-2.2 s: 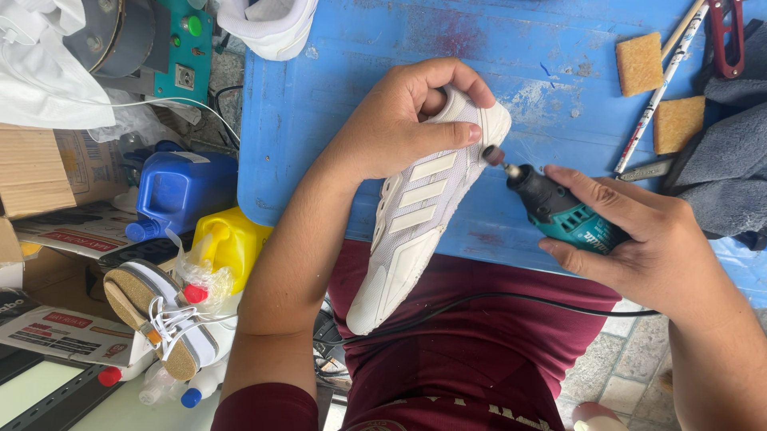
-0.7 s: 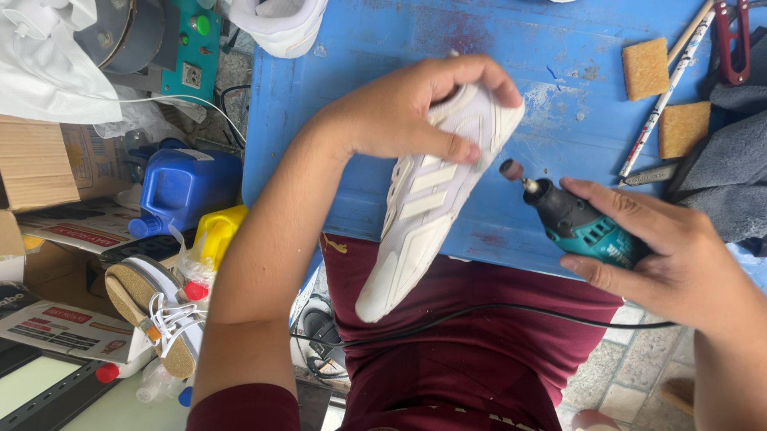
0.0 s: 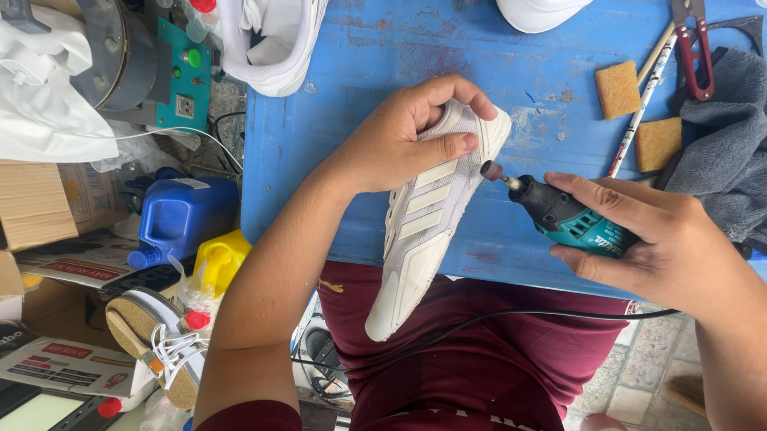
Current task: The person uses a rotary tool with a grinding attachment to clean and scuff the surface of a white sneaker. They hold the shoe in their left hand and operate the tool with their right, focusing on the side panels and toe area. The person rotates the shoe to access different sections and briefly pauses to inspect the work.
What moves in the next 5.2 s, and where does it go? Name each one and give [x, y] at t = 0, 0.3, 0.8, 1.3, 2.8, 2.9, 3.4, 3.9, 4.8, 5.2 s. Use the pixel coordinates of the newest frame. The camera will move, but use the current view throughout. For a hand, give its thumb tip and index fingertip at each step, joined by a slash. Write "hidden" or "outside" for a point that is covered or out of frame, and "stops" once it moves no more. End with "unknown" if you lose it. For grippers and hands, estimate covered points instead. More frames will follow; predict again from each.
teal and black corded rotary tool: [573, 220] [570, 220] [560, 236] [563, 225] [563, 228] [561, 232] [572, 241] [561, 242] [554, 248] [550, 252]
left hand: [477, 143]/[487, 116] [476, 139]/[482, 121] [476, 143]/[478, 126] [473, 143]/[474, 127] [472, 142]/[474, 130] [477, 141]/[473, 133] [462, 200]/[494, 139] [465, 179]/[497, 145] [467, 179]/[488, 156] [465, 179]/[485, 156]
right hand: [564, 264]/[557, 180] [555, 261]/[555, 176] [549, 276]/[541, 196] [550, 262]/[553, 183] [549, 267]/[545, 186] [553, 274]/[545, 190] [564, 281]/[554, 202] [556, 283]/[543, 204] [549, 287]/[529, 211] [551, 293]/[527, 218]

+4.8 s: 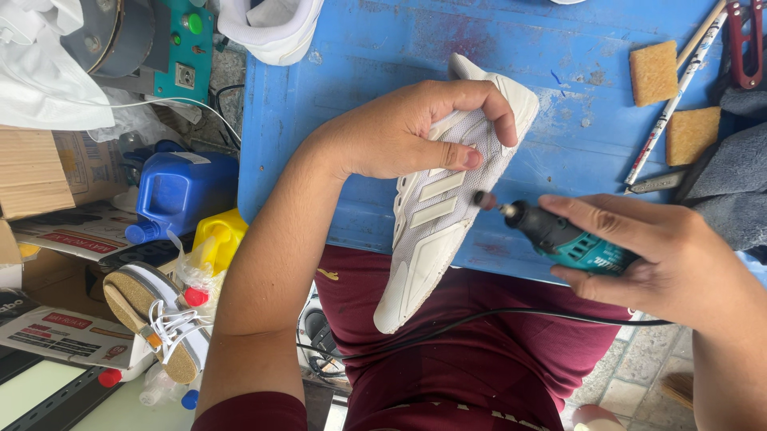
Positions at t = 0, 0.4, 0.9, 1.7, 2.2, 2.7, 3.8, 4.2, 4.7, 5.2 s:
white sneaker with three stripes: [442, 195] [444, 194] [444, 195] [452, 174] [453, 173] [455, 173] stops
left hand: [485, 166]/[511, 142] [483, 166]/[507, 142] [484, 166]/[506, 139] [477, 169]/[493, 108] [480, 166]/[494, 106] [481, 163]/[491, 109] [484, 152]/[491, 105] stops

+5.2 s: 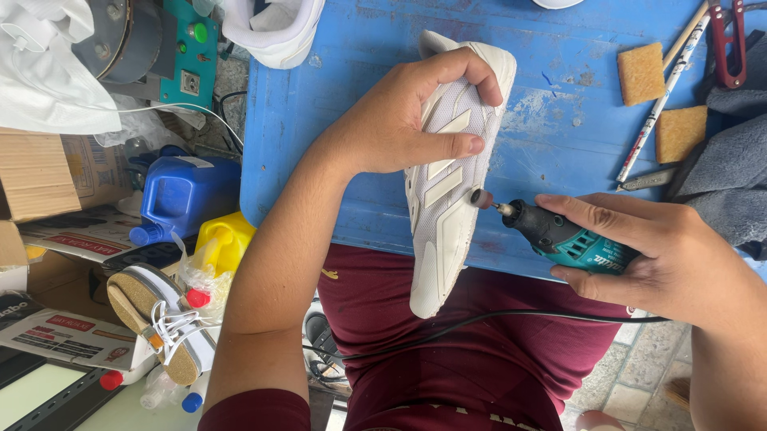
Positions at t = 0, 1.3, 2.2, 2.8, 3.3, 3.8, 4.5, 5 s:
white sneaker with three stripes: [454, 168] [443, 173] [456, 103] stops
teal and black corded rotary tool: [572, 242] [613, 263] [503, 255] [501, 257] [497, 259] [509, 255] [492, 262] [493, 259]
left hand: [477, 150]/[488, 105] [485, 333]/[394, 242] [414, 183]/[390, 153] [417, 187]/[391, 158] stops
right hand: [567, 286]/[546, 202] [613, 273]/[611, 207] [497, 277]/[497, 202] [495, 280]/[494, 206] [490, 283]/[488, 208] [500, 280]/[501, 204] [483, 290]/[488, 216] [481, 289]/[488, 212]

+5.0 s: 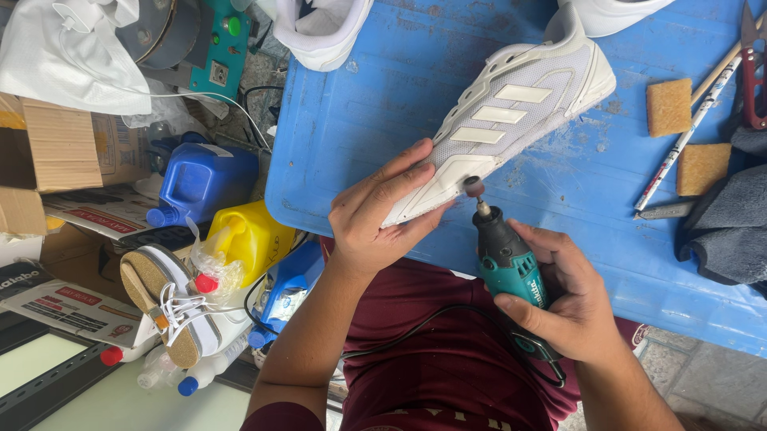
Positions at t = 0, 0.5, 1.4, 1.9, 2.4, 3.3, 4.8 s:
white sneaker with three stripes: [503, 122] [503, 121] [503, 124] [504, 123] [505, 126] [508, 120] [521, 129]
teal and black corded rotary tool: [512, 274] [503, 282] [511, 276] [533, 269] [532, 269] [541, 274] [561, 281]
left hand: [449, 197]/[428, 166] [446, 194]/[427, 164] [447, 195]/[428, 165] [451, 199]/[428, 168] [451, 199]/[427, 169] [458, 194]/[434, 167] [472, 211]/[459, 188]
right hand: [497, 302]/[511, 229] [493, 312]/[503, 237] [495, 303]/[511, 230] [516, 291]/[534, 220] [513, 292]/[533, 220] [523, 304]/[543, 231] [546, 313]/[557, 243]

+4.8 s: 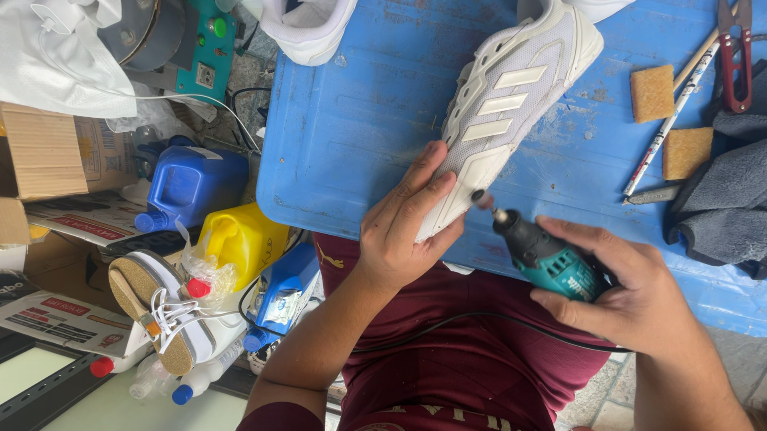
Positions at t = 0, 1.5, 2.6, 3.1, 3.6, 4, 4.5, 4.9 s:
white sneaker with three stripes: [506, 113] [505, 113] [508, 107] [509, 108] [510, 109] [513, 108] [520, 105] [529, 112]
teal and black corded rotary tool: [552, 266] [550, 268] [554, 268] [541, 283] [547, 278] [561, 283] [581, 277] [570, 274]
left hand: [462, 200]/[447, 175] [460, 200]/[446, 175] [467, 194]/[454, 171] [478, 207]/[456, 174] [473, 201]/[455, 172] [476, 199]/[457, 173] [495, 206]/[491, 155] [489, 204]/[490, 161]
right hand: [540, 299]/[547, 228] [537, 303]/[543, 231] [534, 302]/[550, 230] [526, 320]/[534, 250] [527, 311]/[539, 240] [545, 317]/[557, 246] [562, 308]/[581, 238] [547, 304]/[571, 236]

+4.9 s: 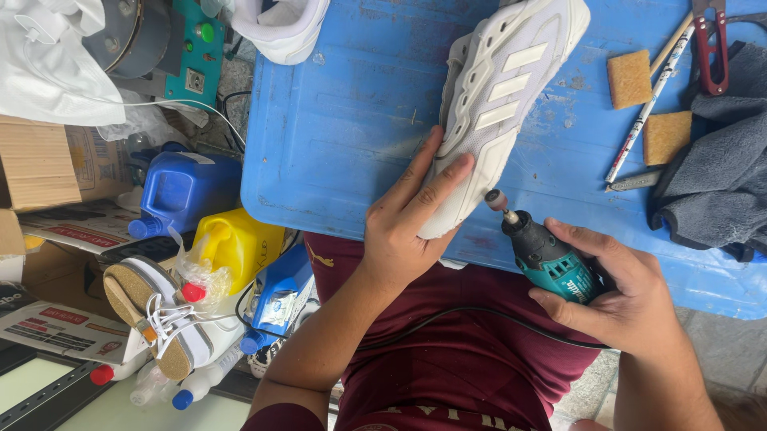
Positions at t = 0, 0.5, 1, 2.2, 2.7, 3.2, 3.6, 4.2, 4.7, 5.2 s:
white sneaker with three stripes: [506, 104] [506, 105] [505, 104] [503, 105] [503, 105] [503, 104] [498, 99] [493, 95] stops
teal and black corded rotary tool: [555, 266] [554, 267] [552, 270] [541, 280] [540, 277] [553, 265] [544, 265] [529, 277] [520, 285] [528, 280]
left hand: [472, 199]/[468, 155] [473, 200]/[465, 159] [471, 200]/[465, 159] [475, 204]/[464, 158] [479, 205]/[466, 160] [471, 202]/[464, 160] [465, 199]/[455, 153] [470, 204]/[449, 151] [467, 204]/[451, 151] [470, 205]/[454, 155]
right hand: [534, 296]/[554, 228] [533, 298]/[551, 229] [530, 303]/[547, 233] [522, 310]/[536, 242] [522, 311]/[534, 241] [531, 296]/[550, 228] [525, 297]/[546, 233] [508, 311]/[523, 243] [506, 318]/[515, 250] [511, 314]/[524, 243]

